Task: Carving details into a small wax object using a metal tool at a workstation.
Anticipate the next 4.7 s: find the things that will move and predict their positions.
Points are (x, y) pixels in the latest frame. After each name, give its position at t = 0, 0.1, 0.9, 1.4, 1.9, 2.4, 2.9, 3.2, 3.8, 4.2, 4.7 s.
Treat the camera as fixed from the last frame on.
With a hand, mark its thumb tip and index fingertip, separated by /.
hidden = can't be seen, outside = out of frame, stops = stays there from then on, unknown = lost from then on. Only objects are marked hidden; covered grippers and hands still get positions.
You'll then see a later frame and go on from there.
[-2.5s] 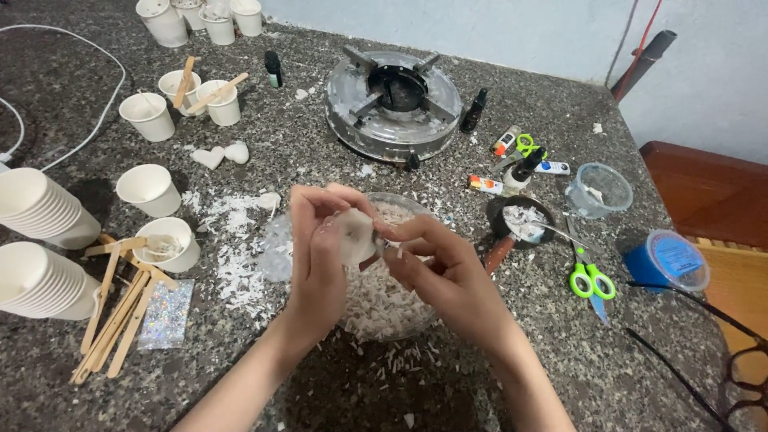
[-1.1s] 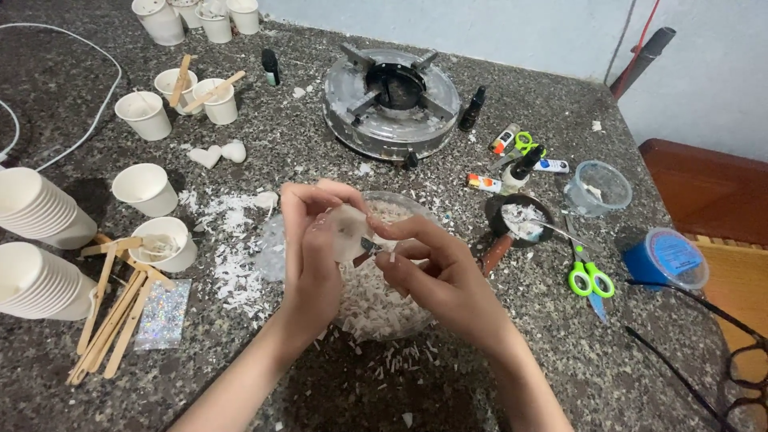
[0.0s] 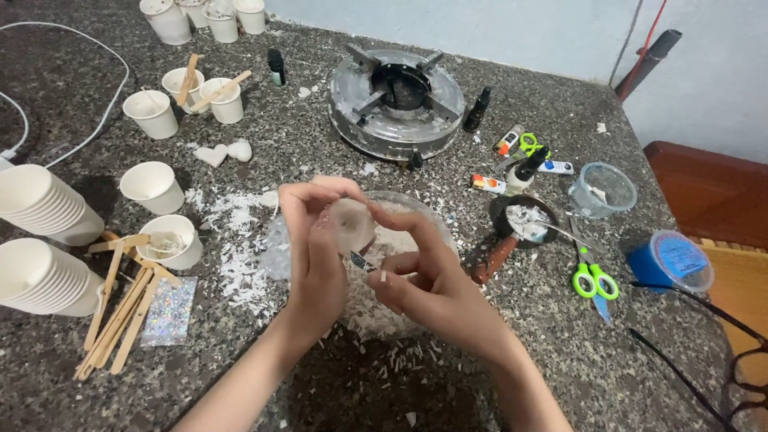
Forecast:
metal carving blade: (362, 263) (362, 263) (368, 256) (374, 250) (378, 246) (385, 235) (362, 258) (362, 259) (370, 249) (379, 241) (387, 229)
left hand: (332, 211)/(333, 204) (331, 215)/(332, 205) (340, 228)/(333, 209) (354, 227)/(341, 211) (357, 225)/(351, 214) (355, 218)/(351, 209) (338, 211)/(335, 203) (336, 213)/(329, 203) (349, 228)/(336, 207) (352, 224)/(345, 208) (338, 213)/(345, 201)
right hand: (372, 279)/(367, 233) (374, 277)/(369, 233) (380, 269)/(379, 241) (384, 264)/(381, 244) (385, 257)/(381, 246) (390, 249)/(380, 243) (373, 276)/(365, 228) (373, 278)/(370, 239) (380, 266)/(377, 244) (386, 257)/(379, 241) (398, 239)/(376, 214)

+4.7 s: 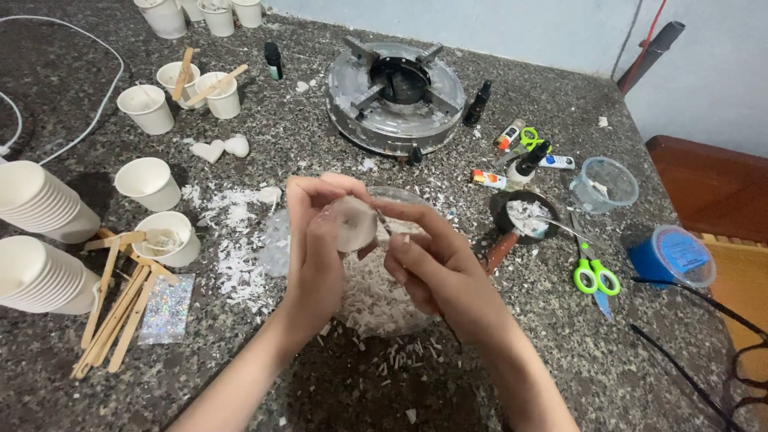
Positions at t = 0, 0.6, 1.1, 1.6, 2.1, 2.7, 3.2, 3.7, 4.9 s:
small white wax piece: (353, 224) (335, 208) (348, 214) (347, 217) (352, 221) (361, 223) (362, 222) (344, 212) (350, 219)
metal carving blade: (386, 226) (405, 208) (371, 240) (353, 251) (360, 244) (377, 227) (380, 221) (365, 234) (361, 239)
left hand: (336, 209)/(343, 197) (328, 199)/(318, 180) (328, 192)/(336, 187) (317, 195)/(325, 190) (332, 195)/(339, 197) (337, 193)/(348, 196) (342, 192)/(351, 196) (316, 182)/(329, 183) (330, 191)/(338, 194)
right hand: (397, 235)/(375, 210) (420, 219)/(403, 209) (378, 253)/(376, 237) (367, 263)/(363, 265) (372, 255)/(373, 256) (389, 232)/(390, 236) (393, 231)/(391, 232) (373, 248)/(372, 244) (373, 250)/(373, 250)

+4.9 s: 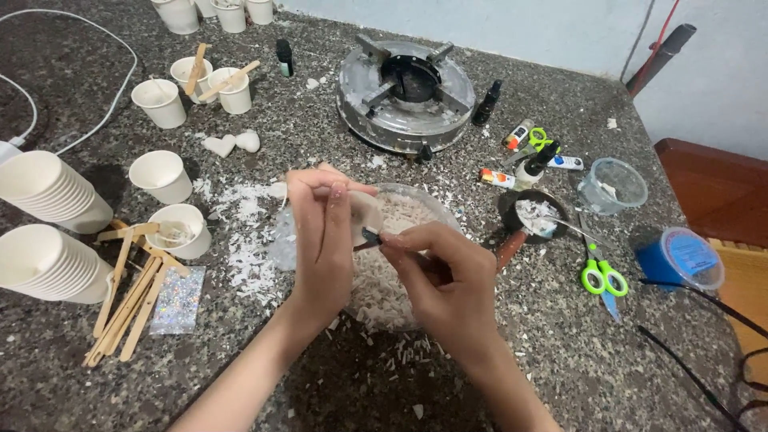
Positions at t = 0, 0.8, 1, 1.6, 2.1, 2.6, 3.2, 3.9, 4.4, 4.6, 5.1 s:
small white wax piece: (364, 216) (367, 213) (355, 203) (364, 208) (376, 221) (371, 216) (377, 223) (374, 216) (377, 226) (379, 229) (382, 233)
metal carving blade: (373, 236) (407, 208) (419, 200) (375, 229) (388, 229) (382, 242) (392, 233) (381, 242) (389, 234) (392, 232) (397, 226)
left hand: (344, 187)/(352, 191) (350, 185)/(351, 181) (379, 196)/(358, 180) (342, 187)/(363, 189) (361, 195)/(378, 201) (350, 190)/(370, 199) (364, 192)/(384, 203) (345, 185)/(369, 197) (355, 190)/(376, 201) (359, 192)/(379, 205) (365, 196)/(384, 211)
right hand: (385, 247)/(385, 247) (420, 226)/(419, 222) (427, 214)/(424, 208) (384, 243)/(384, 237) (401, 244)/(405, 240) (395, 255)/(392, 249) (403, 245)/(405, 239) (391, 250)/(391, 251) (405, 238)/(400, 240) (407, 238)/(403, 240) (412, 231)/(408, 232)

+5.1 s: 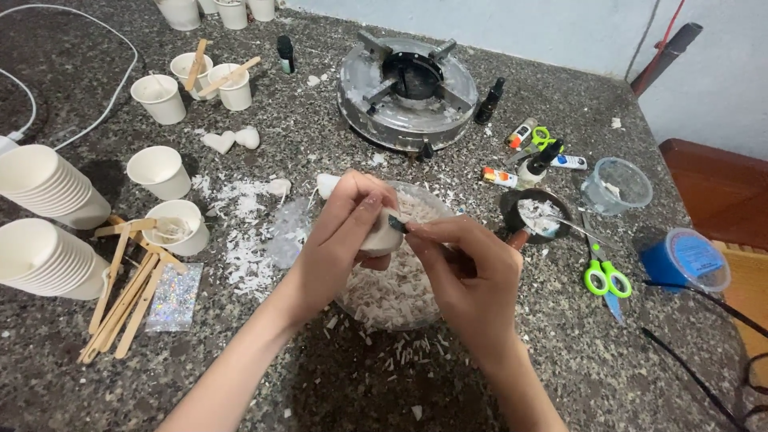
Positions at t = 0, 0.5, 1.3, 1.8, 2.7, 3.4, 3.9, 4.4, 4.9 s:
small white wax piece: (383, 232) (375, 214) (376, 223) (378, 228) (370, 218) (376, 227) (371, 222) (363, 216) (374, 223)
metal carving blade: (398, 224) (381, 239) (387, 234) (395, 229) (379, 240) (390, 233) (389, 237) (371, 252) (384, 238)
left hand: (365, 194)/(385, 209) (356, 188)/(372, 202) (357, 183)/(379, 199) (365, 191)/(384, 206) (351, 185)/(370, 200) (363, 189)/(376, 211) (352, 191)/(372, 203) (337, 186)/(350, 201) (348, 190)/(372, 199)
right hand: (414, 229)/(409, 231) (394, 253)/(392, 248) (402, 236)/(400, 241) (408, 234)/(408, 236) (392, 255)/(393, 250) (401, 248)/(404, 238) (396, 246)/(400, 244) (385, 262)/(380, 255) (401, 241)/(396, 243)

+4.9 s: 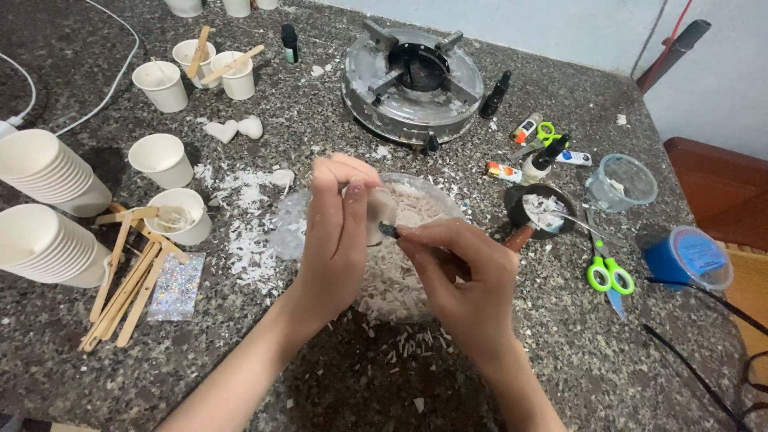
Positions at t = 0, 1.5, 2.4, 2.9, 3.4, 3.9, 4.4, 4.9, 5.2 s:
small white wax piece: (379, 215) (383, 215) (369, 182) (373, 194) (382, 203) (390, 209) (378, 200) (387, 206) (389, 208)
metal carving blade: (389, 230) (439, 198) (406, 216) (398, 221) (402, 218) (416, 203) (389, 226) (401, 220) (404, 217)
left hand: (354, 180)/(378, 190) (375, 182)/(390, 194) (363, 189)/(379, 149) (354, 176)/(383, 179) (363, 180)/(381, 188) (375, 192)/(390, 195) (361, 183)/(382, 180) (374, 188)/(393, 187) (379, 188)/(394, 189)
right hand: (406, 234)/(401, 236) (451, 214)/(449, 204) (418, 229)/(414, 221) (413, 231)/(409, 221) (417, 224)/(412, 222) (425, 220)/(423, 215) (403, 239)/(404, 229) (413, 232)/(418, 226) (416, 231)/(421, 222)

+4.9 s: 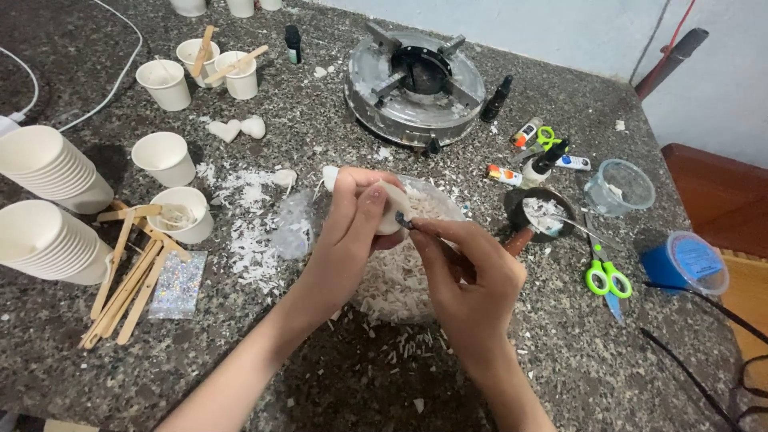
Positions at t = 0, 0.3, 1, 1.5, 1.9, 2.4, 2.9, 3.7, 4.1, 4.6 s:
small white wax piece: (391, 209) (393, 211) (378, 201) (382, 202) (388, 208) (394, 214) (377, 202) (393, 213) (388, 212) (372, 200)
metal carving blade: (404, 222) (407, 219) (388, 232) (399, 227) (406, 221) (425, 210) (386, 233) (405, 221) (409, 217) (384, 233)
left hand: (378, 190)/(397, 189) (383, 190)/(398, 192) (361, 180)/(381, 184) (367, 187)/(382, 185) (368, 183)/(392, 190) (380, 193)/(401, 200) (361, 184)/(381, 191) (380, 195)/(395, 201) (372, 190)/(392, 197) (356, 183)/(373, 182)
right hand: (416, 234)/(421, 228) (419, 234)/(424, 225) (402, 244)/(402, 233) (412, 240)/(413, 230) (421, 227)/(420, 221) (434, 222)/(435, 216) (400, 246)/(402, 235) (422, 225)/(420, 221) (419, 233)/(420, 227) (397, 248)/(400, 235)

